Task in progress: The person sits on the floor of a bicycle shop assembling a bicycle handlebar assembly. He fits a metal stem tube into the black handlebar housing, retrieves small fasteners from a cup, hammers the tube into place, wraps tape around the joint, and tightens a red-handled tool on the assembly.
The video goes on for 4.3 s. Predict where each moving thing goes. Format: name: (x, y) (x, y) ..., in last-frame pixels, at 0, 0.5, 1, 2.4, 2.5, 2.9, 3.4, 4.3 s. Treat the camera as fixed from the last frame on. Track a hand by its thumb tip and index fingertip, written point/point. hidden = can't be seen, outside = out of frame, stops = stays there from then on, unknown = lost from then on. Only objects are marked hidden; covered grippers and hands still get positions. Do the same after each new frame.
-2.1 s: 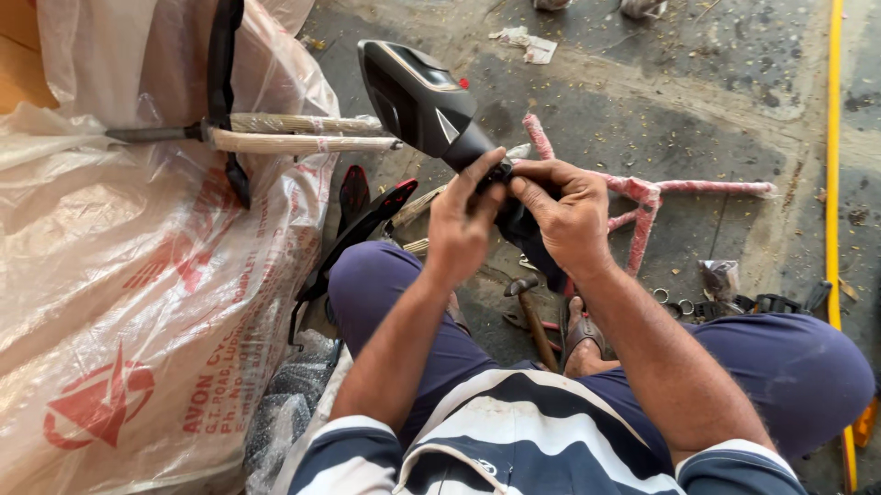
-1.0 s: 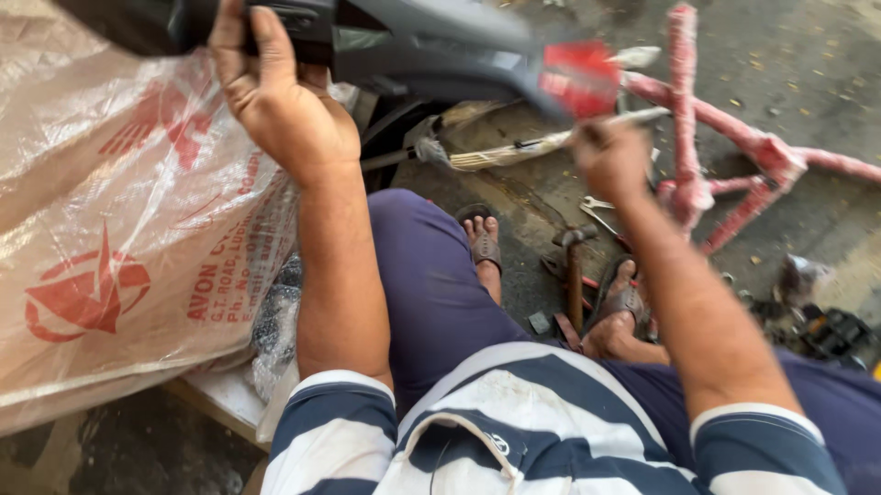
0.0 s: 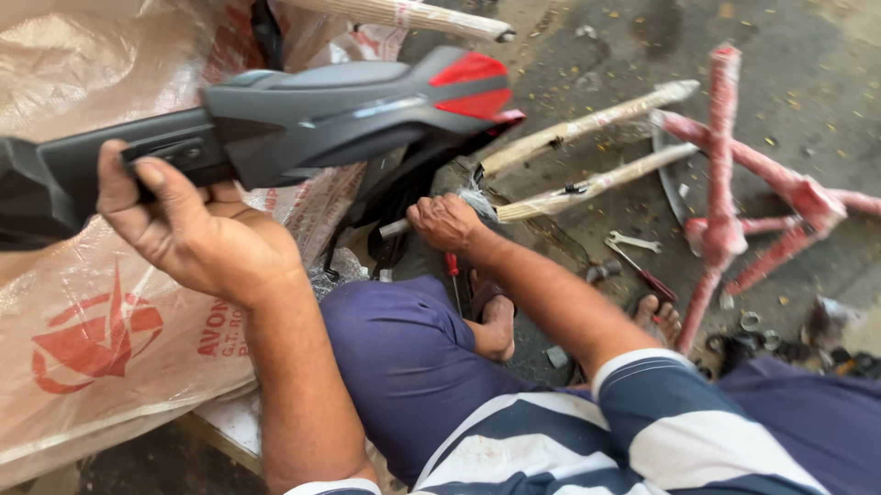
black plastic mudguard with red tip: (248, 133) (233, 165) (500, 264) (663, 312) (666, 302) (661, 318) (660, 303) (666, 294)
wrapped bicycle fork with metal stem tube: (523, 186) (637, 317) (773, 466) (813, 423) (808, 415) (794, 408) (772, 408) (740, 394)
left hand: (145, 173)/(116, 156) (122, 219)/(89, 200) (475, 234)/(470, 215) (707, 330)/(687, 307) (699, 316)/(681, 296) (663, 308)/(649, 291) (709, 350)/(704, 330) (703, 347)/(706, 329)
right hand: (414, 219)/(420, 214) (619, 325)/(630, 315) outside outside outside outside outside (757, 453)/(718, 334)

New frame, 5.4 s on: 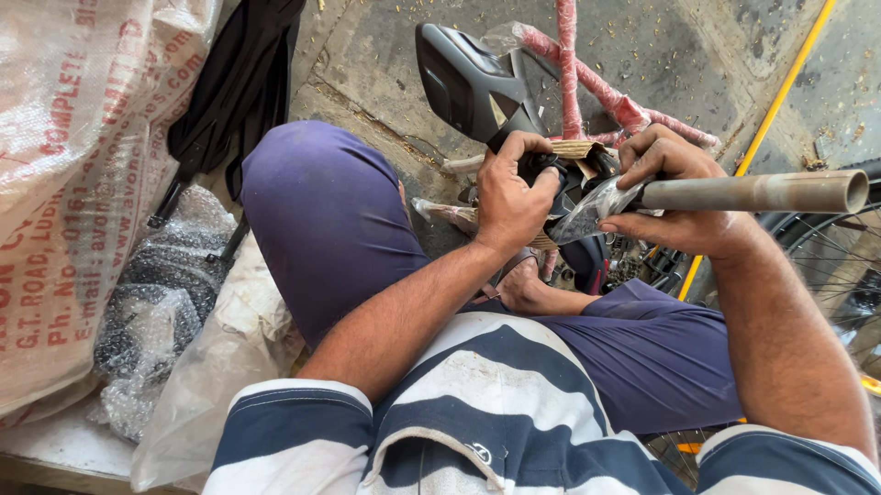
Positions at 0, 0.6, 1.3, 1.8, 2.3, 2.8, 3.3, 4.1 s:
black plastic mudguard with red tip: (512, 131) (525, 126) (550, 142) (564, 141) (559, 134) (562, 135) (541, 137) (467, 73)
wrapped bicycle fork with metal stem tube: (595, 203) (598, 195) (621, 208) (622, 215) (616, 212) (615, 209) (590, 171) (513, 98)
left hand: (549, 170)/(548, 147) (550, 159)/(555, 136) (590, 184)/(594, 162) (602, 196)/(609, 170) (593, 192)/(602, 168) (596, 191)/(605, 163) (562, 157)/(560, 111) (534, 133)/(496, 57)
right hand: (605, 229)/(630, 188) (605, 220)/(628, 178) (634, 234)/(655, 196) (631, 242)/(656, 201) (626, 240)/(651, 199) (623, 236)/(647, 196) (594, 195)/(615, 146) (504, 103)/(529, 45)

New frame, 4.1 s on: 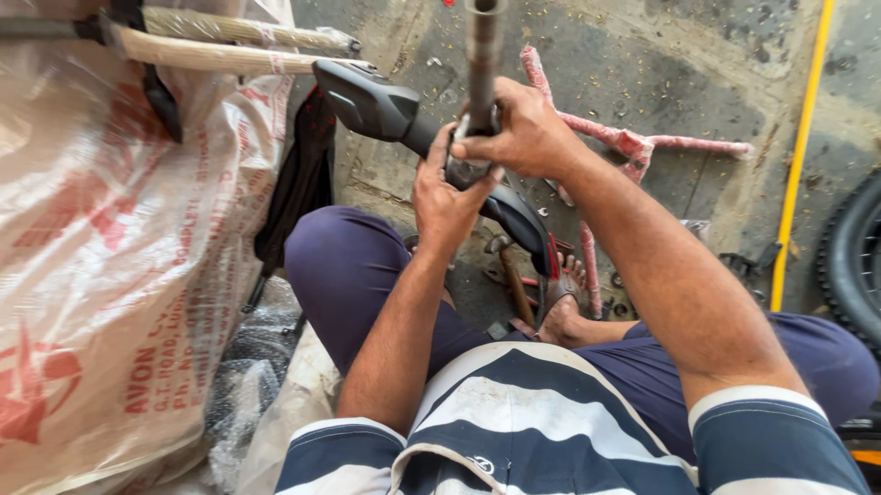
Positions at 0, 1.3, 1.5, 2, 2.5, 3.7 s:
black plastic mudguard with red tip: (434, 140) (504, 189) (505, 192) (508, 194) (525, 205) (495, 188)
wrapped bicycle fork with metal stem tube: (472, 148) (458, 158) (461, 154) (468, 150) (495, 164) (475, 157)
left hand: (499, 171)/(454, 123) (486, 170)/(438, 132) (489, 168)/(450, 133) (499, 167)/(463, 124) (522, 184)/(485, 129) (455, 115)/(456, 105)
right hand: (459, 153)/(472, 109) (512, 246)/(544, 180) (512, 250)/(546, 183) (504, 256)/(548, 191) (487, 100)/(511, 84) (459, 77)/(485, 66)

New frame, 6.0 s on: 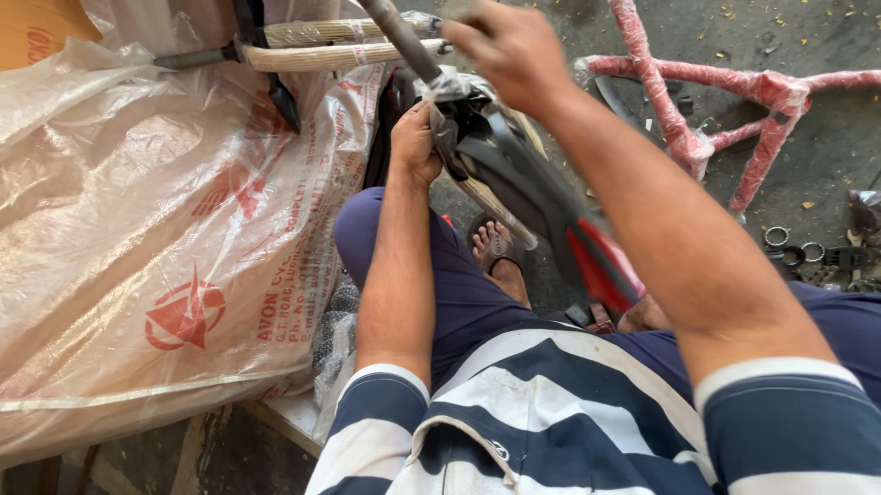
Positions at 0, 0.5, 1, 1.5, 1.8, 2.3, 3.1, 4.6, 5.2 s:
black plastic mudguard with red tip: (502, 165) (524, 161) (481, 191) (478, 215) (467, 214) (468, 209) (453, 225) (474, 254) (469, 237)
wrapped bicycle fork with metal stem tube: (454, 117) (457, 130) (402, 152) (386, 185) (378, 187) (378, 183) (367, 227) (380, 267) (357, 251)
left hand: (441, 74)/(450, 76) (437, 94)/(452, 94) (381, 143)/(390, 127) (356, 189)/(358, 175) (348, 194)/(346, 176) (358, 205)/(349, 179) (353, 256)/(349, 237) (362, 283)/(353, 267) (336, 270)/(336, 250)
right hand: (425, 19)/(442, 12) (471, 227)/(489, 156) (472, 238)/(459, 197) (461, 255)/(445, 224) (471, 255)/(454, 227) (470, 253)/(452, 223) (487, 277)/(450, 250) (506, 283)/(478, 262) (501, 270)/(473, 253)

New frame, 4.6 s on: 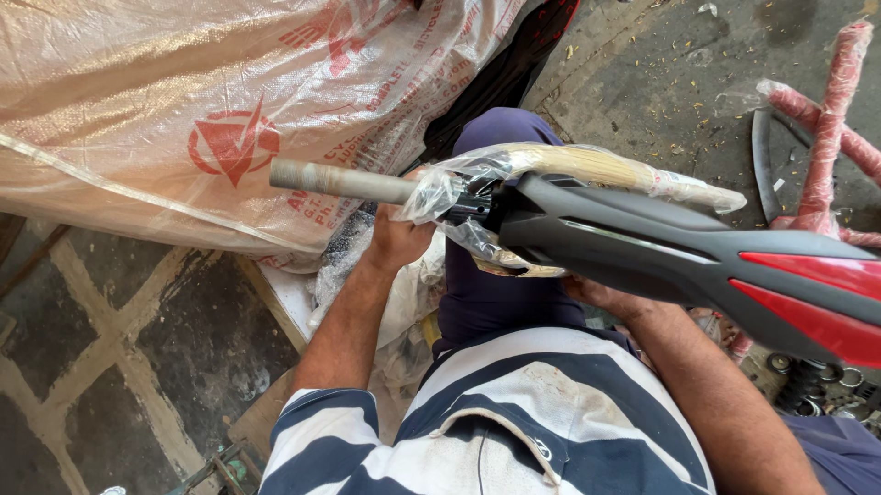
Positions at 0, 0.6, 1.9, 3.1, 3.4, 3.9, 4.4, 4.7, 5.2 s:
black plastic mudguard with red tip: (585, 231) (592, 211) (597, 219) (577, 228) (575, 223) (561, 222) (558, 224) (568, 225) (578, 227)
wrapped bicycle fork with metal stem tube: (468, 195) (461, 167) (468, 157) (466, 178) (459, 175) (449, 178) (453, 176) stops
left hand: (449, 203)/(452, 183) (434, 177)/(447, 156) (438, 164)/(455, 153) (441, 181)/(451, 176) (436, 180)/(449, 168) (432, 184)/(442, 167) (426, 187)/(439, 177) (435, 185)/(445, 175) (441, 186)/(455, 178)
right hand: (576, 271)/(562, 237) (587, 257)/(573, 228) (578, 237)/(579, 217) (552, 266)/(547, 242) (551, 272)/(544, 245) (552, 257)/(544, 225) (561, 238)/(553, 215) (563, 245)/(564, 226) (559, 251)/(558, 226)

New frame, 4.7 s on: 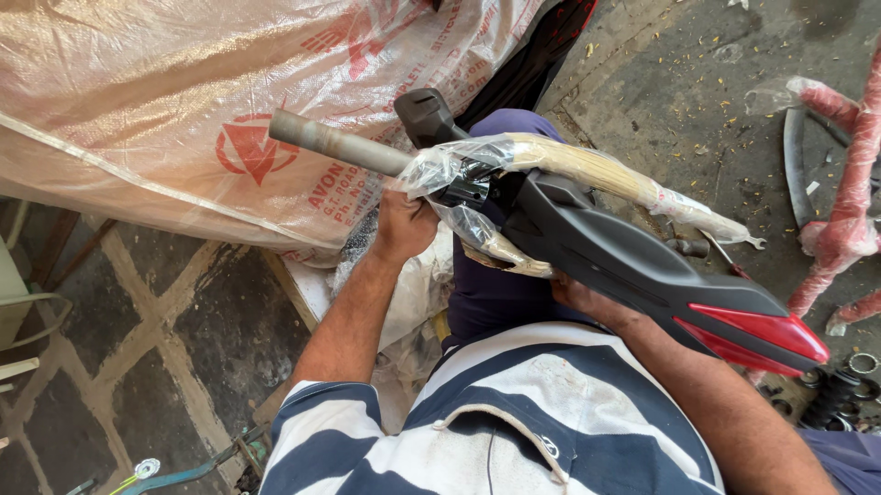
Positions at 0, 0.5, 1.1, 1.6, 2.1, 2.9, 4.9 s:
black plastic mudguard with red tip: (571, 231) (579, 234) (560, 228) (561, 220) (560, 225) (560, 223) (768, 90)
wrapped bicycle fork with metal stem tube: (465, 179) (466, 182) (459, 176) (469, 172) (469, 175) (471, 165) (864, 72)
left hand: (441, 190)/(450, 180) (445, 192)/(458, 184) (448, 187)/(455, 176) (432, 203)/(445, 183) (453, 176)/(462, 183) (476, 176)/(464, 188) (805, 31)/(797, 20)
right hand: (573, 249)/(573, 230) (567, 255)/(565, 230) (557, 273)/(552, 242) (559, 262)/(555, 227) (555, 266)/(545, 225) (565, 252)/(560, 219) (768, 221)/(775, 207)

